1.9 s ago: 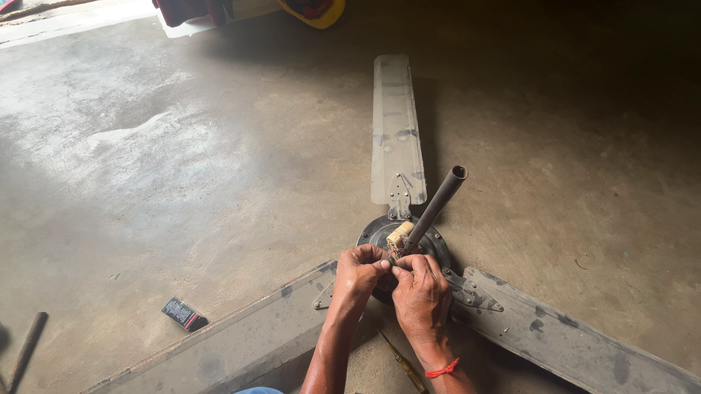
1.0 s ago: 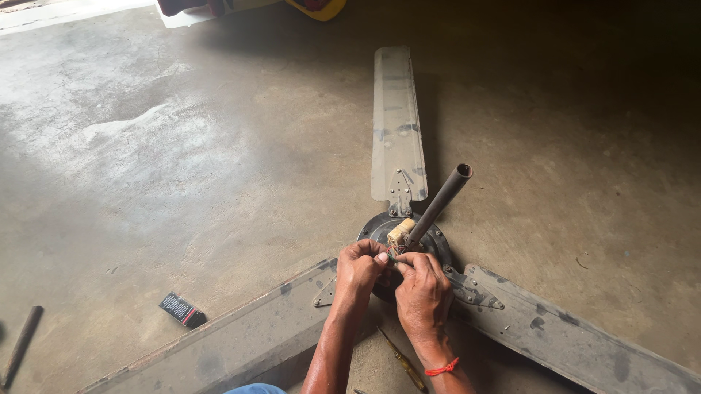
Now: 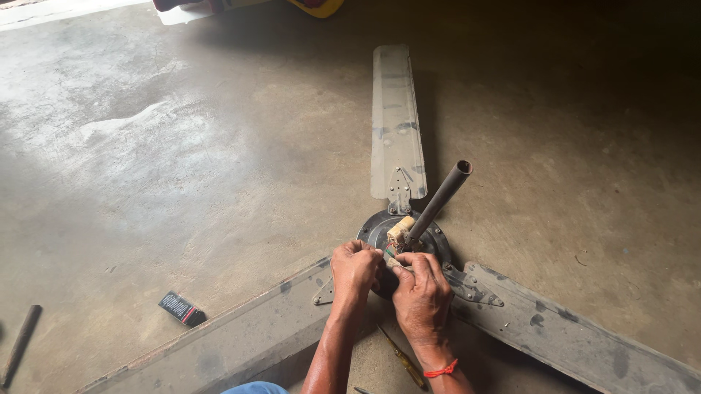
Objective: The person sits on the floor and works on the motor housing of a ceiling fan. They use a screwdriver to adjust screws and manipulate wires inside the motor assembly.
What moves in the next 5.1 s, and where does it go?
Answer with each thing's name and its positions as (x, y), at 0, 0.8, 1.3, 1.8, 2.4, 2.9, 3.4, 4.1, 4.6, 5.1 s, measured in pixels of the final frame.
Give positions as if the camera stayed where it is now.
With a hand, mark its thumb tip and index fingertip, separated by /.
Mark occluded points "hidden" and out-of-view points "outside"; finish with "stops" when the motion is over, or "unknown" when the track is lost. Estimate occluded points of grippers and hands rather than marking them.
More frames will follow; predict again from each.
left hand: (377, 251)/(376, 258) (388, 253)/(389, 255) (390, 250)/(390, 256) (388, 249)/(386, 256) (387, 246)/(386, 255) (385, 246)/(384, 256) (386, 248)/(385, 254) (386, 247)/(388, 254) (386, 249)/(386, 256) (388, 247)/(385, 261)
right hand: (400, 266)/(402, 258) (402, 260)/(405, 257) (402, 260)/(401, 254) (403, 258)/(402, 254) (400, 264)/(403, 256) (399, 261)/(403, 258) (402, 256)/(404, 257) (402, 257)/(404, 258) (406, 253)/(405, 253) (400, 262)/(405, 252)

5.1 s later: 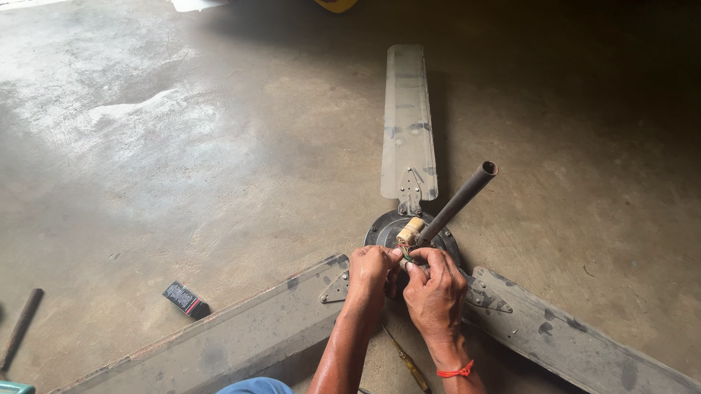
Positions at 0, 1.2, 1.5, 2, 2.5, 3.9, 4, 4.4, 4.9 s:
left hand: (398, 250)/(394, 263) (399, 259)/(402, 257) (401, 259)/(404, 257) (400, 256)/(401, 257) (401, 257)/(401, 259) (391, 264)/(389, 267) (391, 263)/(390, 268) (391, 265)/(391, 267) (401, 264)/(400, 257)

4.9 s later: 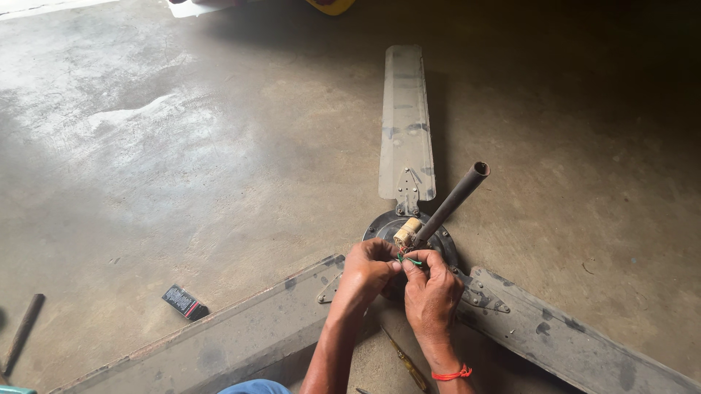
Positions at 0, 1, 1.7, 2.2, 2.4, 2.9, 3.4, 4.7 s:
green insulation tape: (409, 260) (404, 262) (397, 257) (396, 262) (396, 266) (397, 264) (402, 266) (426, 259)
right hand: (408, 259)/(412, 256) (412, 260)/(417, 256) (404, 266)/(407, 260) (404, 266)/(407, 262) (406, 265)/(408, 262) (405, 269)/(407, 263) (416, 269)/(411, 254) (428, 262)/(431, 259)

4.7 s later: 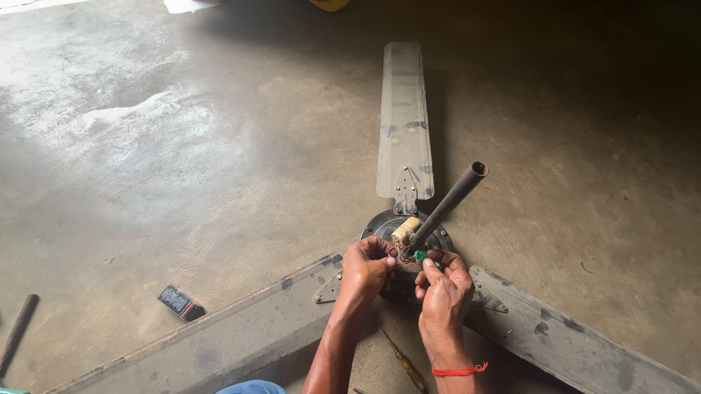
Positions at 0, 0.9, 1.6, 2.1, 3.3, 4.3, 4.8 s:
green insulation tape: (424, 257) (430, 261) (415, 263) (406, 263) (406, 268) (400, 324) (412, 361)
bunch of thin fan wires: (401, 254) (400, 252) (400, 252) (400, 249) (400, 250) (415, 261) (415, 261)
left hand: (393, 257)/(394, 255) (389, 249)/(393, 253) (385, 251)/(390, 253) (392, 249)/(392, 250) (380, 244)/(385, 250) (397, 333)/(397, 333) outside
right hand: (426, 260)/(429, 257) (424, 262)/(422, 258) (418, 270)/(416, 260) (413, 276)/(411, 260) (413, 279)/(411, 263) (407, 337)/(402, 325) (422, 378)/(423, 384)

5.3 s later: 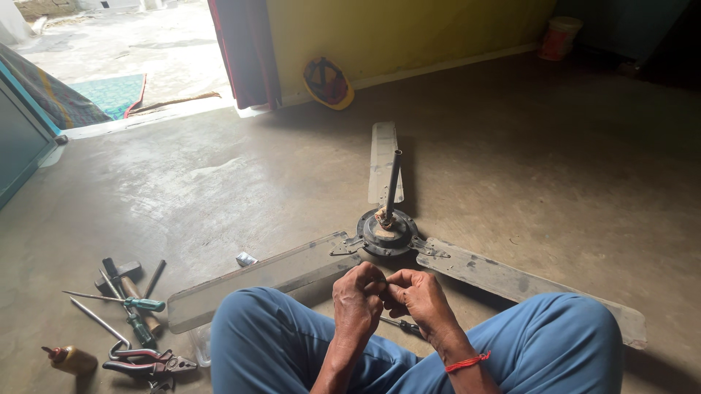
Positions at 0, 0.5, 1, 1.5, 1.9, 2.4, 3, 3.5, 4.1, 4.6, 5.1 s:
left hand: (375, 289)/(377, 279) (378, 270)/(378, 263) (374, 243)/(375, 237) (339, 222)/(347, 216) (353, 223)/(357, 211) (375, 225)/(375, 229) stops
right hand: (385, 284)/(384, 287) (386, 275)/(386, 273) (379, 247)/(376, 256) (384, 247)/(380, 251) (386, 244)/(384, 245) (389, 231)/(387, 232) (384, 235)/(380, 242) stops

